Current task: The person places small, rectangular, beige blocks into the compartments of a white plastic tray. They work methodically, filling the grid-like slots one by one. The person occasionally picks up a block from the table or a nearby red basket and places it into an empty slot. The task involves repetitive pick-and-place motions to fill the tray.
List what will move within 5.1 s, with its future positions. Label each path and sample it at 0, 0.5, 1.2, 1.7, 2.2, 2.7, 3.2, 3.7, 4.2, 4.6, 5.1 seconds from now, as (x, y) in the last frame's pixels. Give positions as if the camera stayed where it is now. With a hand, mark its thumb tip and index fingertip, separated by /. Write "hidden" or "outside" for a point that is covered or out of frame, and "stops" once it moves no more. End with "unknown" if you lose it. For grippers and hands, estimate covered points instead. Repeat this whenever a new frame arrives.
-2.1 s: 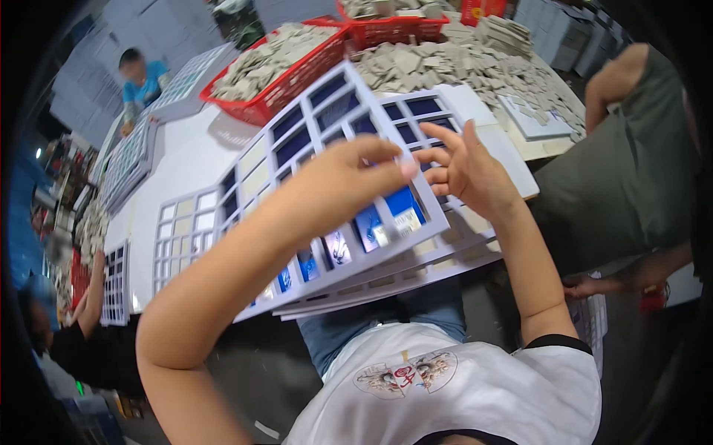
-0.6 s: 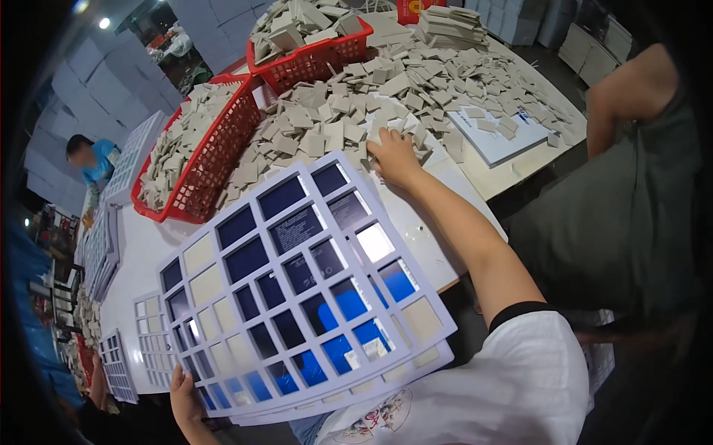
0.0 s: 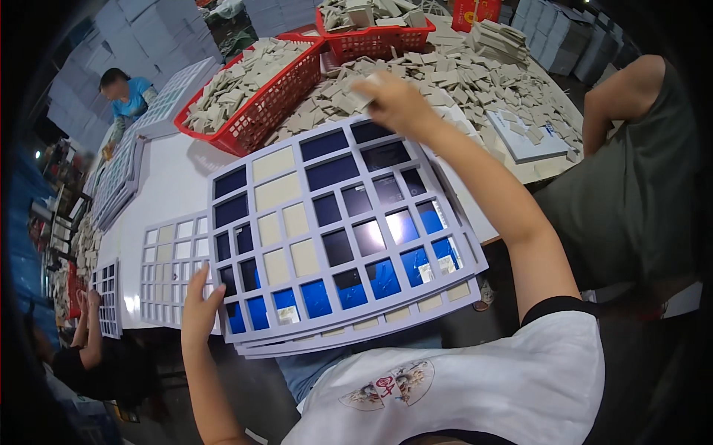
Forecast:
handful of beige blocks: (370, 91) (311, 163) (326, 169) stops
beige block: hidden hidden (291, 166) (288, 302) stops
beige block: hidden hidden hidden hidden hidden (296, 167) (322, 291) (323, 294) (317, 293) stops
beige block: hidden hidden hidden hidden hidden (369, 187) (382, 262) (386, 276) stops
beige block: hidden hidden hidden hidden hidden hidden (362, 155) (362, 155) (375, 161) (448, 253) (445, 255)
beige block: hidden hidden hidden hidden hidden hidden hidden hidden (328, 157) (335, 167) (420, 262)
left hand: (220, 286)/(207, 264) (312, 190)/(301, 151) (289, 174)/(284, 139) (285, 307)/(284, 283) (276, 246)/(279, 227) (296, 162)/(292, 151) (319, 283)/(318, 270) (313, 282)/(313, 271) (316, 172)/(307, 154) (322, 175)/(325, 150) (410, 269)/(419, 245)
right hand: (370, 110)/(352, 90) (309, 153)/(304, 147) (357, 280)/(352, 268) (331, 200)/(331, 184) (341, 174)/(337, 159) (371, 180)/(364, 165) (390, 255)/(381, 247) (371, 238)/(363, 222) (393, 165)/(379, 149) (459, 252)/(449, 239) (457, 250)/(452, 235)

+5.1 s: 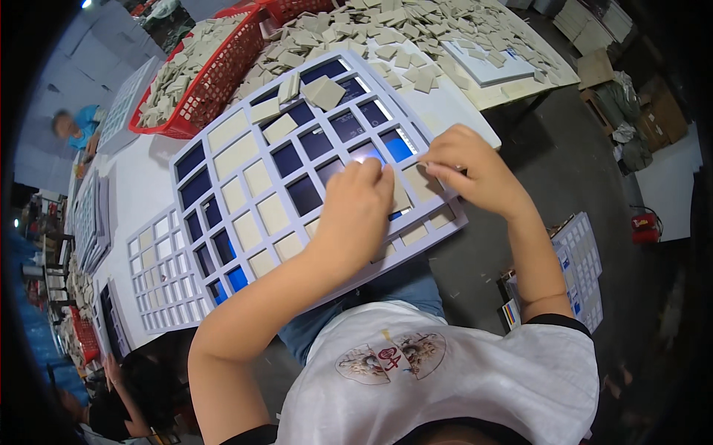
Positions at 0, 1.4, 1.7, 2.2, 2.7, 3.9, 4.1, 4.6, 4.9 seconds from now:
white grid tray: hidden (147, 273) (147, 273) (148, 270) (123, 241) (253, 198) stops
beige block: (422, 181) (438, 179) (438, 179) (438, 179) (438, 179) hidden hidden hidden hidden
beige block: hidden (279, 100) (234, 113) (152, 202) (114, 267) (234, 170) (220, 176) (224, 280) (226, 282)
beige block: hidden (297, 81) (296, 77) (268, 82) (251, 75) (301, 133) (295, 120) (268, 142) (237, 252)
left hand: (388, 203)/(391, 175) (277, 111)/(267, 98) (236, 131)/(224, 114) (190, 278)/(186, 278) (115, 271)/(113, 263) (232, 166)/(228, 150) (216, 170)/(212, 158) (219, 277)/(218, 269) (224, 282)/(222, 274)
right hand: (434, 172)/(425, 157) (294, 86)/(299, 76) (304, 84)/(294, 62) (268, 79)/(265, 66) (248, 72)/(244, 58) (303, 123)/(301, 112) (293, 107)/(292, 102) (274, 121)/(269, 111) (244, 234)/(241, 229)

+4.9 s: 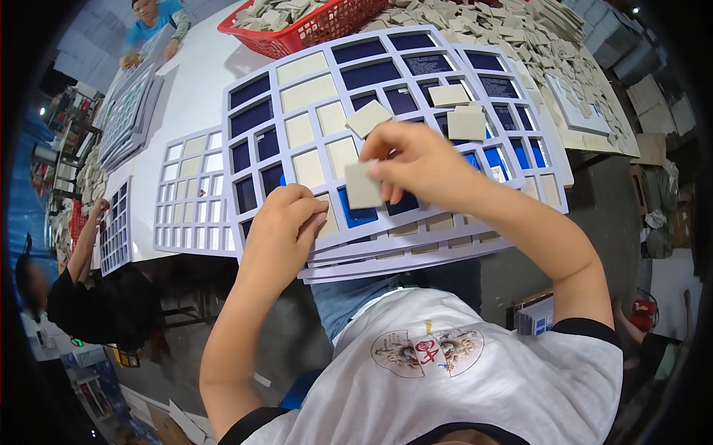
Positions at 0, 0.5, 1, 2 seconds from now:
beige block: (362, 185) (354, 205) stops
beige block: (369, 118) (372, 107) (386, 178) (394, 194)
beige block: (467, 123) (467, 123) (461, 113) (435, 186)
left hand: (315, 215)/(317, 205) (368, 121)/(377, 93) (392, 185)/(386, 162) (405, 114)/(414, 89)
right hand: (373, 169)/(368, 163) (382, 206)/(370, 193) (466, 118)/(457, 99) (444, 181)/(440, 169)

